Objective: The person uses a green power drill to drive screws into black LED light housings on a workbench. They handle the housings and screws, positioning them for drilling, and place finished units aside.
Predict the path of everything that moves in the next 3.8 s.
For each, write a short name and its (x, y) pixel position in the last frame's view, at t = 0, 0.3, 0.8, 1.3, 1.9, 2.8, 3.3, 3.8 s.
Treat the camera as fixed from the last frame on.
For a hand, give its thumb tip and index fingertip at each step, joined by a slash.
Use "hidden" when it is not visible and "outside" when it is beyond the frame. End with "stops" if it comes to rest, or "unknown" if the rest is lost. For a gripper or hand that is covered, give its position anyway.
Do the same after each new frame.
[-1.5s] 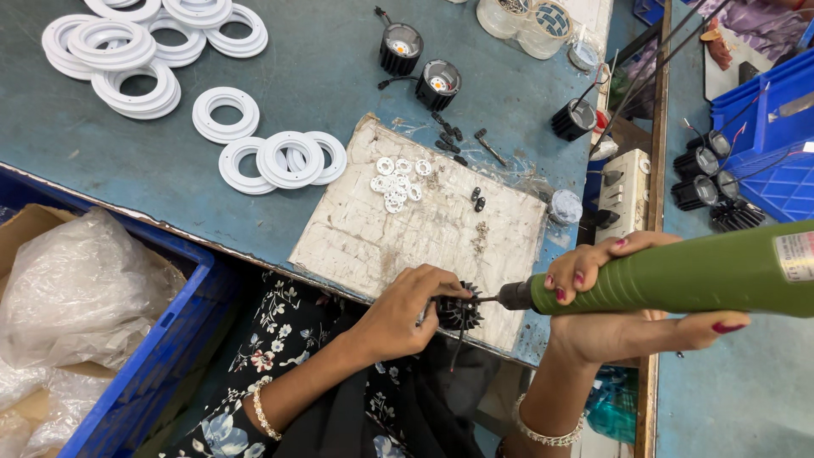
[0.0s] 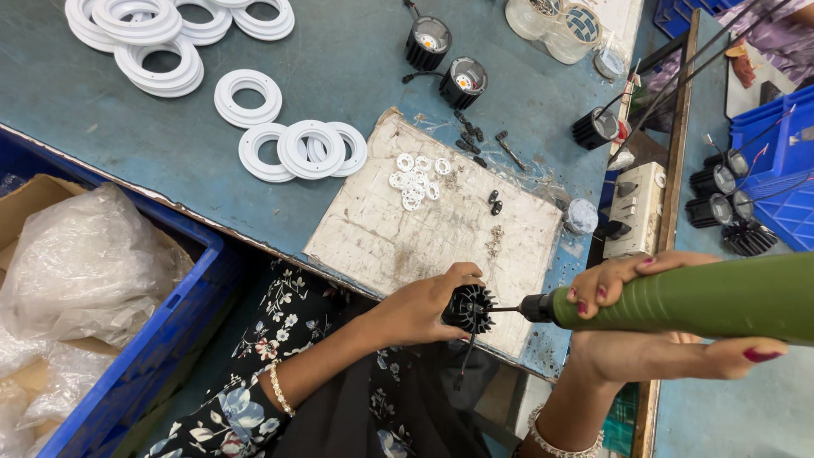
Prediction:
green power drill: (680, 299) (685, 302) (678, 308) (650, 301) (693, 318) (712, 305) (730, 299) outside
left hand: (465, 341)/(474, 272) (466, 342)/(474, 275) (466, 336)/(475, 269) (466, 334)/(476, 269) (473, 339)/(472, 266) (465, 334)/(476, 274) (470, 334)/(475, 271) (466, 284)/(473, 274)
right hand: (754, 381)/(645, 286) (748, 383)/(644, 288) (654, 261)/(653, 275) (629, 258)/(665, 273) (712, 283)/(704, 280) outside/(689, 286) outside/(685, 289) (664, 371)/(742, 360)

